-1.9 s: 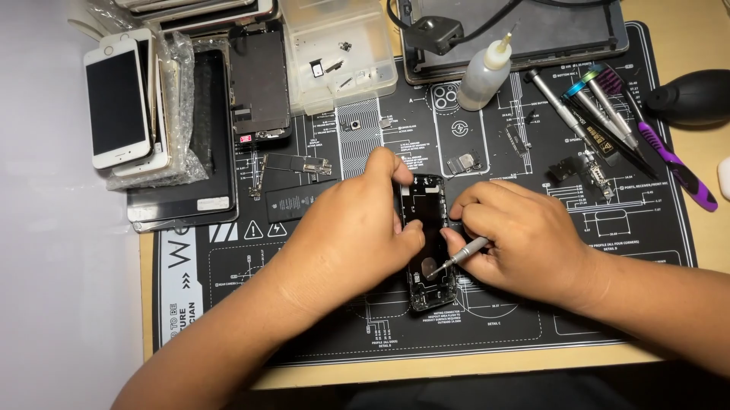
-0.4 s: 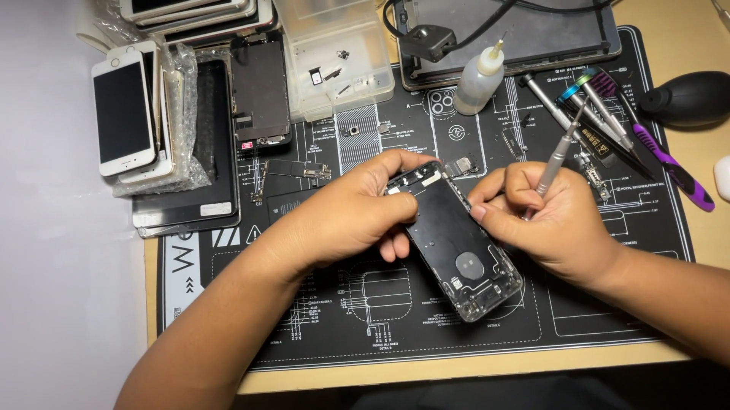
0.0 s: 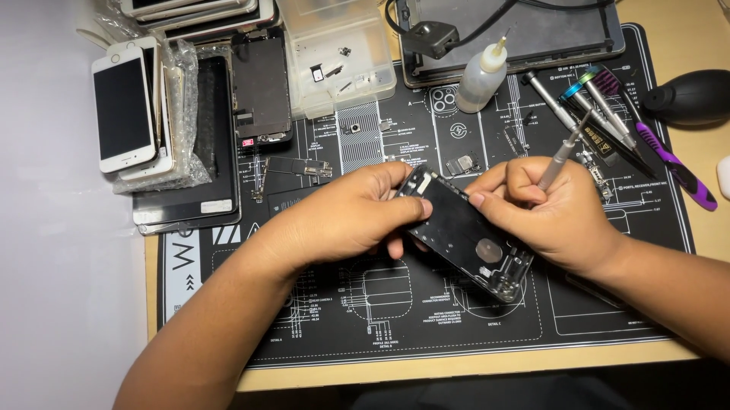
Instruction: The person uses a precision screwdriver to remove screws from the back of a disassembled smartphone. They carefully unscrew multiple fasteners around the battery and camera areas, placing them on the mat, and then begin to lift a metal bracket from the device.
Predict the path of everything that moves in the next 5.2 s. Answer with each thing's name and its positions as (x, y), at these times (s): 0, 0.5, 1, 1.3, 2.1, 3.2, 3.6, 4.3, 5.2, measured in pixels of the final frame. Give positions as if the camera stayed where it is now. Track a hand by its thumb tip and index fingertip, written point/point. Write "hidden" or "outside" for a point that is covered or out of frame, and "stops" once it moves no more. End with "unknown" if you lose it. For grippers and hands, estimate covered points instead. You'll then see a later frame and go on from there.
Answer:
black smartphone rear housing: (463, 233) (457, 264) (459, 246) (466, 271) (429, 165) (435, 179) stops
silver precision screwdriver: (557, 164) (527, 207) (579, 245) (624, 257) (458, 213) (450, 227) stops
left hand: (430, 207)/(428, 209) (424, 225)/(438, 232) (417, 236)/(450, 216) (412, 271)/(451, 249) (410, 167)/(430, 163) (424, 185)/(431, 188) (423, 185)/(431, 190) (425, 188)/(434, 189) (426, 188)/(437, 189)
right hand: (477, 198)/(541, 207) (459, 229)/(530, 229) (516, 201)/(554, 239) (555, 226)/(573, 243) (470, 226)/(455, 208) (462, 238)/(444, 222) (461, 241)/(445, 223) stops

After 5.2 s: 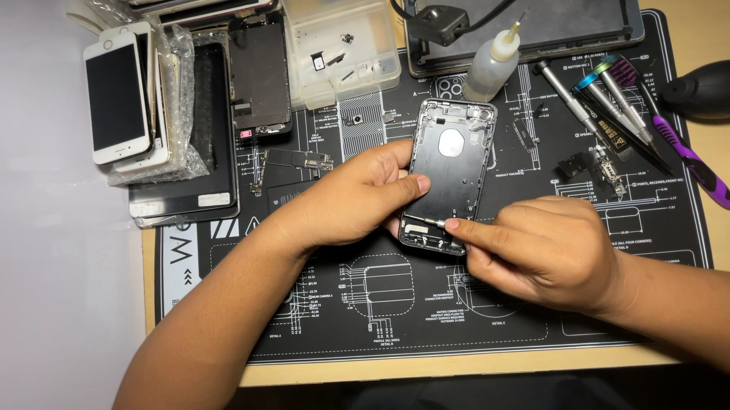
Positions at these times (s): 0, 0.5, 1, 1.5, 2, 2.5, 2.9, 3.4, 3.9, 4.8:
black smartphone rear housing: (447, 177) (448, 176) (448, 175) (451, 177) (457, 183) (460, 187) (457, 181) stops
left hand: (434, 182)/(446, 182) (433, 181)/(441, 186) (433, 182)/(439, 185) (434, 185)/(447, 183) (440, 191)/(448, 193) (444, 193)/(448, 196) (442, 188)/(454, 186) (443, 189)/(455, 187) (440, 187)/(435, 192) (440, 186)/(450, 184)
right hand: (468, 241)/(452, 223) (470, 243)/(453, 223) (468, 239)/(451, 224) (469, 240)/(455, 223) (471, 247)/(463, 226) (476, 246)/(465, 223) (480, 240)/(467, 219) (476, 240)/(471, 223) (480, 228)/(472, 214) (477, 234)/(463, 216)

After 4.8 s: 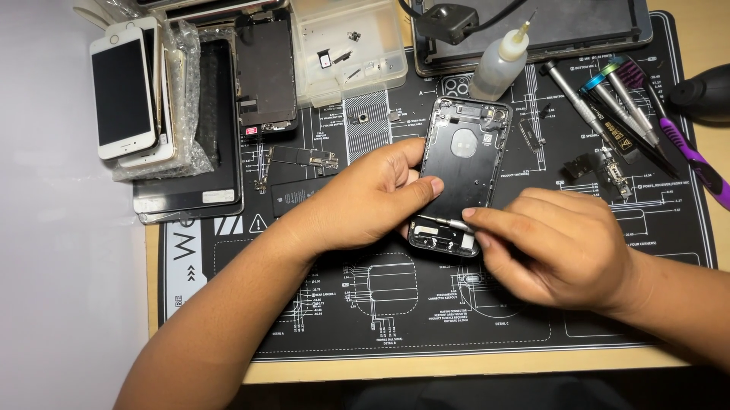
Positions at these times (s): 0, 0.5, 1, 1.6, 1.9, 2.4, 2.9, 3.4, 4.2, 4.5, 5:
black smartphone rear housing: (460, 178) (462, 180) (460, 176) (459, 174) (454, 164) (338, 77) (324, 72) (332, 77) (340, 84) (350, 91) (343, 90)
silver precision screwdriver: (469, 227) (472, 229) (469, 227) (470, 225) (475, 221) (476, 201) (460, 197) (462, 196) hidden hidden (452, 216)
left hand: (445, 183)/(455, 182) (446, 188)/(451, 187) (442, 183)/(437, 188) (441, 182)/(434, 188) (438, 173)/(454, 167) (319, 83)/(338, 60) (302, 76)/(311, 73) (310, 82)/(318, 80) (319, 91)/(335, 76) (333, 97)/(350, 86) (325, 83)/(347, 71)
right hand: (481, 233)/(468, 214) (480, 235)/(470, 214) (477, 229)/(467, 213) (478, 235)/(466, 219) (483, 226)/(476, 212) (488, 207)/(472, 188) (472, 209)/(447, 182) (475, 216)/(445, 181) (456, 233)/(427, 175) (464, 232)/(432, 173) (465, 228)/(454, 201)

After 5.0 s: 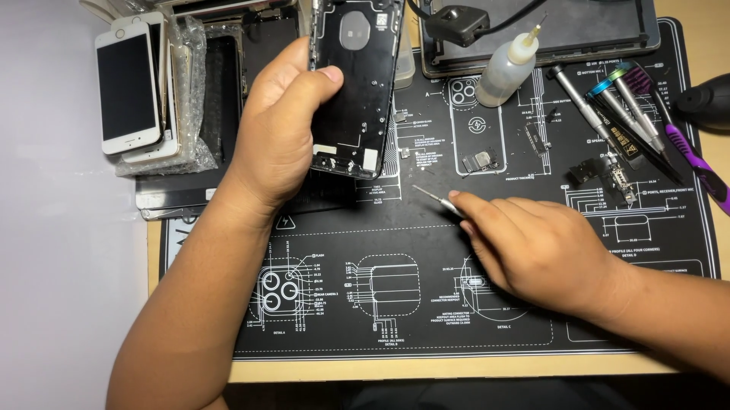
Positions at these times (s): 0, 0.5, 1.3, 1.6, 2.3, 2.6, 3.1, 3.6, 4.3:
black smartphone rear housing: (352, 82) (351, 94) (388, 131) (397, 140) (411, 146) (423, 155) (435, 174) (442, 187) (437, 187)
silver precision screwdriver: (456, 211) (474, 217) (490, 210) (494, 194) (491, 188) (518, 212) (494, 229) (490, 231) (504, 247)
left hand: (336, 75)/(357, 63) (333, 85)/(366, 41) (377, 135)/(396, 107) (381, 148)/(378, 135) (394, 140)/(433, 98) (395, 121)/(410, 133) (403, 137)/(437, 131) (421, 158)/(455, 145) (416, 156)/(447, 143)
right hand: (469, 224)/(459, 196) (492, 227)/(485, 203) (503, 222)/(501, 197) (505, 207)/(510, 187) (505, 201)/(507, 183) (522, 229)/(535, 211) (508, 239)/(509, 224) (505, 244)/(505, 227) (519, 271)/(521, 244)

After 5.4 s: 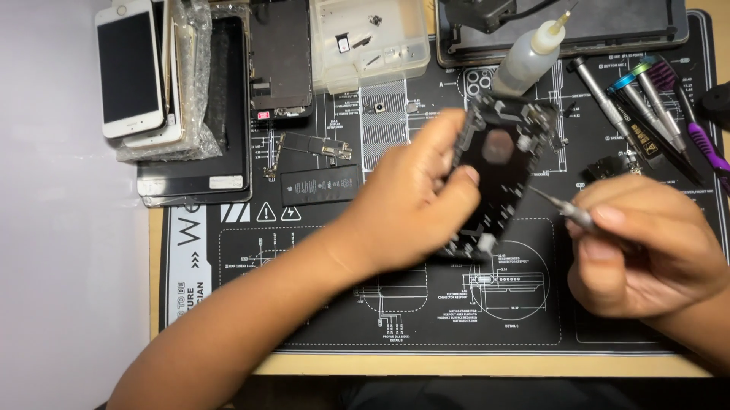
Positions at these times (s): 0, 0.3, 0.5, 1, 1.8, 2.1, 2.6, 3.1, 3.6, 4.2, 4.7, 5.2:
black smartphone rear housing: (496, 179) (537, 223) (547, 234) (553, 236) (562, 217) (563, 214) (549, 187) (506, 151) (483, 131) (481, 132) (512, 143) (521, 160)
silver precision screwdriver: (582, 218) (613, 209) (611, 209) (613, 204) (613, 188) (611, 190) (612, 193) (597, 213) (598, 197) (601, 188) (588, 210) (557, 220)
left hand: (473, 175)/(496, 149) (513, 220)/(514, 189) (527, 224)/(536, 208) (530, 223)/(535, 209) (532, 253)/(545, 212) (531, 251)/(547, 218) (517, 223)/(533, 185) (452, 179)/(478, 127) (476, 195)/(467, 119) (472, 196)/(451, 118) (489, 203)/(473, 123) (434, 166)/(485, 125)
right hand: (591, 237)/(600, 206) (622, 228)/(638, 209) (621, 227)/(636, 205) (623, 222)/(635, 199) (629, 206)/(636, 181) (627, 209)/(634, 183) (628, 210)/(635, 187) (609, 221)/(624, 214) (616, 210)/(627, 192) (616, 202)/(630, 184) (597, 222)/(605, 202) (574, 231)/(581, 216)

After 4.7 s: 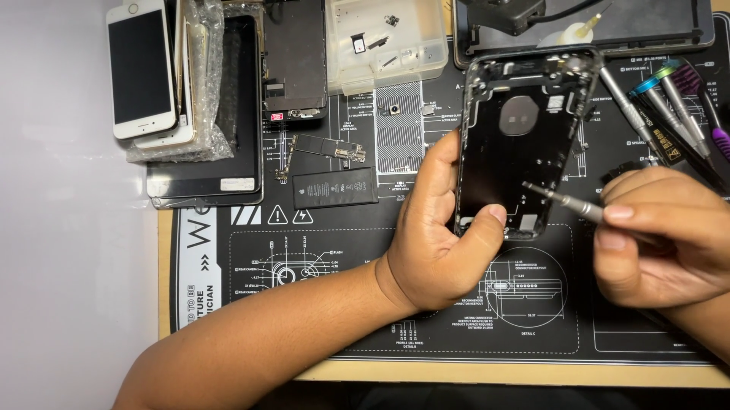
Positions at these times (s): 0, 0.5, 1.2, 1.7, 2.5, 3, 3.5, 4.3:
black smartphone rear housing: (521, 146) (529, 163) (549, 172) stops
silver precision screwdriver: (597, 214) (565, 224) (543, 233) stops
left hand: (497, 206)/(481, 126) (441, 169)/(493, 127) (477, 221)/(514, 143) (486, 219)/(518, 144) stops
right hand: (605, 226)/(614, 206) (582, 235)/(590, 220) (552, 260)/(559, 235) (554, 260)/(563, 235) (554, 254)/(560, 230) stops

